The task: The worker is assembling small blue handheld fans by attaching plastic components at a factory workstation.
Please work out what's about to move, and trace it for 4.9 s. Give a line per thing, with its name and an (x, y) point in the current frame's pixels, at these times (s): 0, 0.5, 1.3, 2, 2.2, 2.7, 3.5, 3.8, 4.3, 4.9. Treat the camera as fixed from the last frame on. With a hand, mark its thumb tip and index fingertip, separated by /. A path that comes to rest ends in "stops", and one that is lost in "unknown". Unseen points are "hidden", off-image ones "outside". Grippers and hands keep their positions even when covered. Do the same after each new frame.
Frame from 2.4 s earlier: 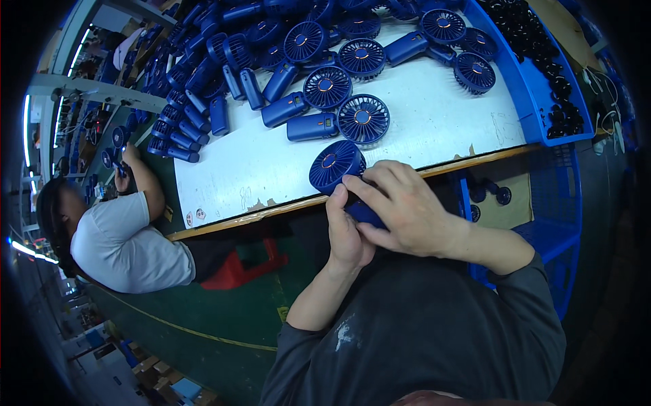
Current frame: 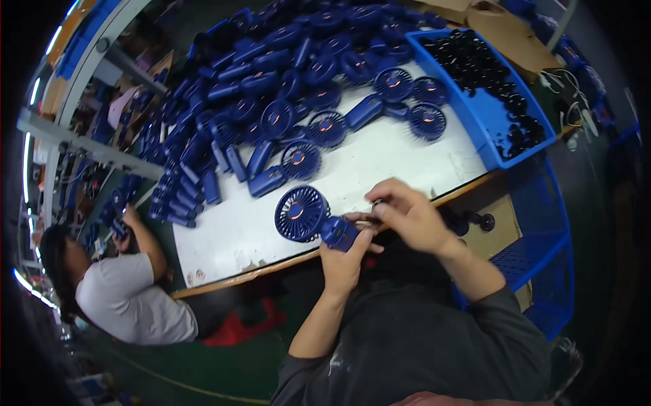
blue handheld fan: (313, 219) (314, 230) (325, 231) (481, 214) (463, 230) hidden hidden hidden hidden hidden
blue handheld fan: (290, 167) (290, 167) (290, 167) (290, 167) (294, 168) (373, 233) (313, 220) (321, 206) (336, 225) (401, 209)
black plastic clip: (377, 206) (352, 240) (335, 225) hidden hidden hidden hidden hidden hidden hidden
black plastic clip: hidden hidden hidden hidden hidden hidden hidden (376, 217) (336, 231) hidden
left hand: (368, 231)/(359, 217) (348, 246)/(343, 227) (311, 237)/(355, 224) (288, 194)/(265, 168) (291, 190)/(274, 172) (369, 237)/(343, 207) (357, 258)/(353, 239) (367, 229)/(359, 207) (362, 251)/(368, 238) (406, 246)/(365, 189)
right hand: (390, 191)/(382, 179) (363, 249)/(345, 232) (342, 254)/(326, 229) (461, 235)/(468, 223) (462, 249)/(467, 246) (391, 260)/(389, 237) (480, 97)/(473, 92) (394, 217)/(386, 209) (354, 234)/(341, 221) (389, 254)/(387, 226)

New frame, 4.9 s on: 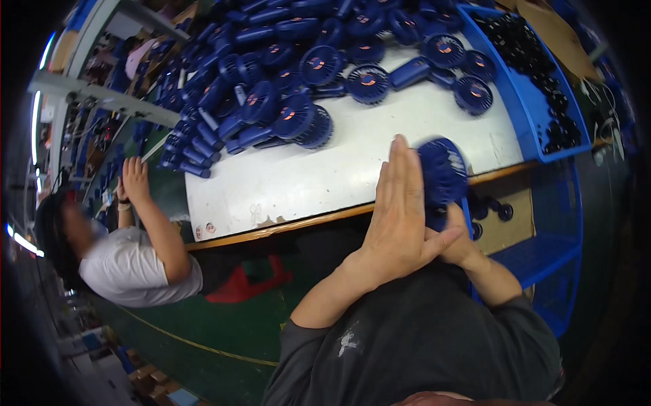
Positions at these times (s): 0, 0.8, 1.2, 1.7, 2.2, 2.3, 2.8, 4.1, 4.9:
blue handheld fan: (252, 110) (238, 120) (371, 207) (368, 175) (344, 181) (350, 178) (353, 175) (480, 197) hidden
blue handheld fan: (285, 122) (285, 122) (285, 122) (285, 122) (285, 122) (285, 122) (285, 122) (285, 122) (402, 201)
left hand: (444, 222)/(412, 152) (238, 129)/(239, 102) (340, 196)/(352, 160) (399, 224)/(400, 189) (389, 219)/(385, 201) (392, 213)/(387, 197) (396, 206)/(391, 192) (365, 158)/(343, 104) (388, 191)/(378, 172)
right hand: (420, 227)/(422, 197) (465, 213)/(469, 200) (390, 239)/(392, 208) (505, 86)/(501, 81) (514, 76)/(514, 66) (513, 82)/(516, 73) (518, 74)/(514, 57) (451, 227)/(457, 204) (413, 235)/(417, 211)

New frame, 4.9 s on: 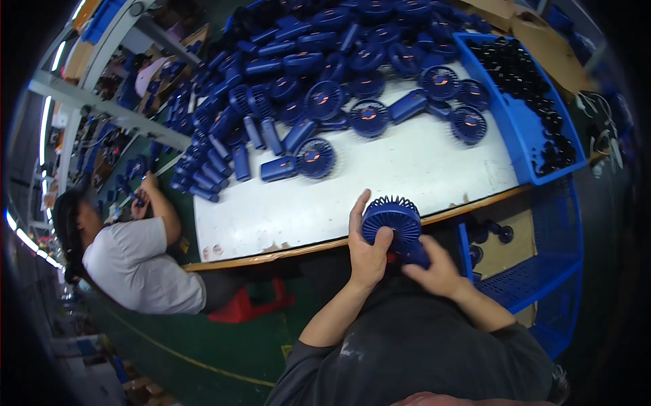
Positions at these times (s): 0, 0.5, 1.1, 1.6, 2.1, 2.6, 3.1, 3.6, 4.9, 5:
blue handheld fan: (397, 229) (394, 201) (360, 188) (367, 215) (365, 207) (370, 201) (491, 236) hidden hidden hidden
blue handheld fan: (305, 162) (305, 162) (305, 162) (305, 162) (305, 162) (305, 162) (303, 162) (378, 223) (344, 214) (359, 212)
black plastic clip: hidden hidden (418, 210) (378, 215) hidden hidden hidden hidden hidden hidden
black plastic clip: hidden hidden hidden hidden hidden hidden hidden hidden (519, 111) (463, 168)
left hand: (383, 222)/(374, 203) (417, 251)/(422, 221) (402, 221)/(396, 199) (399, 237)/(404, 227) (364, 217)/(397, 216) (402, 231)/(399, 203) (294, 184)/(286, 160) (378, 231)/(358, 203) (390, 237)/(387, 221) (400, 229)/(397, 211)
right hand: (409, 260)/(413, 238) (499, 113)/(496, 103) (438, 214)/(434, 205) (397, 217)/(383, 207) (385, 224)/(371, 209) (388, 247)/(389, 209) (484, 254)/(490, 250) (420, 257)/(421, 233) (520, 129)/(519, 126) (471, 179)/(468, 171)

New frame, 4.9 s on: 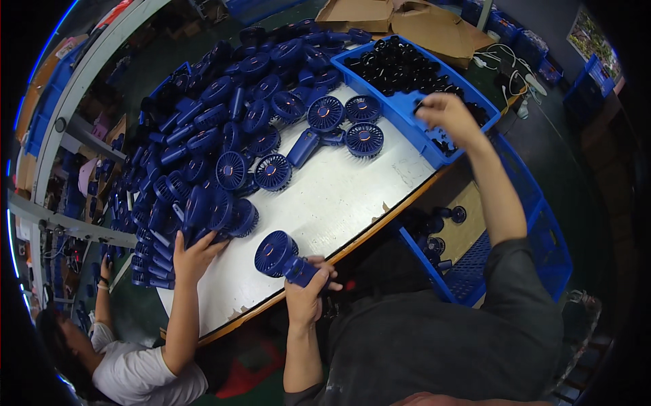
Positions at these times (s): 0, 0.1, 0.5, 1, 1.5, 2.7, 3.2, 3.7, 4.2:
blue handheld fan: (285, 260) (296, 254) (293, 260) (301, 257) (303, 252) hidden hidden hidden hidden
blue handheld fan: (219, 211) (219, 211) (219, 211) (219, 211) (219, 211) (311, 262) (309, 242) (273, 257) (258, 269)
black plastic clip: (418, 107) (374, 183) (323, 263) (298, 261) hidden hidden hidden hidden hidden
black plastic clip: hidden hidden hidden hidden hidden hidden hidden (382, 167) (313, 239)
left hand: (329, 268)/(324, 254) (334, 259)/(328, 243) (324, 265)/(323, 254) (286, 265)/(329, 251) (296, 254)/(321, 237) (318, 262)/(289, 243) (339, 275)/(336, 251) (332, 263)/(325, 246) (310, 254)/(299, 246)
right hand: (423, 123)/(423, 120) (385, 190)/(380, 183) (341, 267)/(320, 253) (313, 265)/(299, 255) (326, 278)/(305, 249) (361, 277)/(356, 256) (398, 159)/(398, 151) (390, 165)/(385, 158) (315, 244)/(316, 242)

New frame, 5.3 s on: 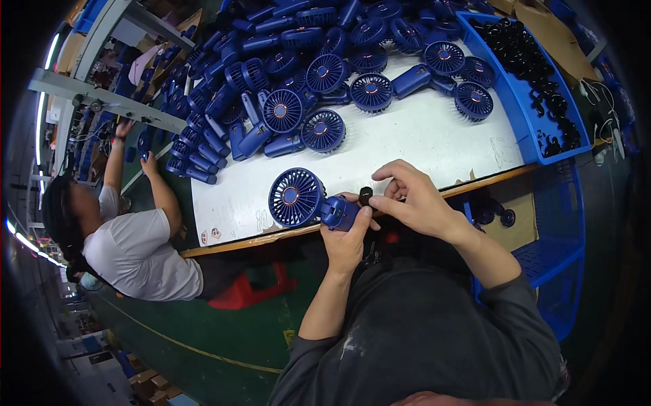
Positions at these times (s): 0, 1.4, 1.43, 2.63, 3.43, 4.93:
blue handheld fan: (309, 203) (489, 225) (486, 225) hidden hidden hidden
blue handheld fan: (274, 120) (277, 118) (276, 118) (357, 182) (370, 192) hidden
blue handheld fan: (312, 135) (312, 135) (312, 135) (312, 135) (312, 135) (386, 194)
black plastic clip: hidden hidden hidden (535, 93) (372, 199) hidden
left hand: (369, 210)/(358, 197) (276, 136)/(258, 108) (277, 137)/(258, 109) (403, 218)/(398, 205) (374, 204)/(401, 202) (366, 171)/(409, 174)
right hand: (378, 201)/(376, 189) (486, 240)/(491, 238) (485, 241)/(490, 239) (536, 101)/(537, 97) (390, 211)/(376, 191) (390, 240)/(401, 218)

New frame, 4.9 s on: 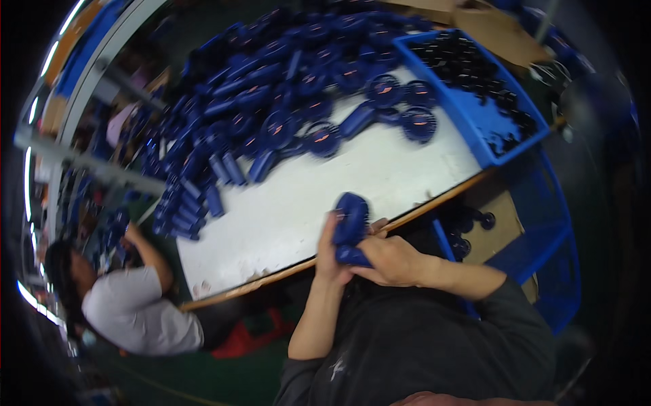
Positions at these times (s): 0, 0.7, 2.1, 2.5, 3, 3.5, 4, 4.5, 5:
blue handheld fan: (351, 229) (319, 219) (475, 211) hidden hidden hidden hidden hidden hidden
blue handheld fan: (273, 140) (273, 140) (272, 137) (287, 153) (357, 215) (348, 213) (331, 208) (339, 217) (333, 215)
black plastic clip: hidden hidden hidden hidden hidden hidden (380, 210) (348, 219) hidden
left hand: (324, 214)/(365, 209) (362, 237)/(358, 223) (281, 162)/(256, 141) (309, 178)/(279, 158) (335, 199)/(355, 194) (381, 253)/(381, 233) (373, 218)/(368, 204) (369, 239)/(379, 230) (352, 223)/(368, 209)
right hand: (358, 271)/(365, 249) (448, 132)/(443, 129) (462, 232)/(467, 221) (456, 234)/(458, 226) (367, 260)/(367, 236) (503, 109)/(500, 107) (392, 223)/(382, 198) (366, 225)/(353, 207) (361, 249)/(351, 211)

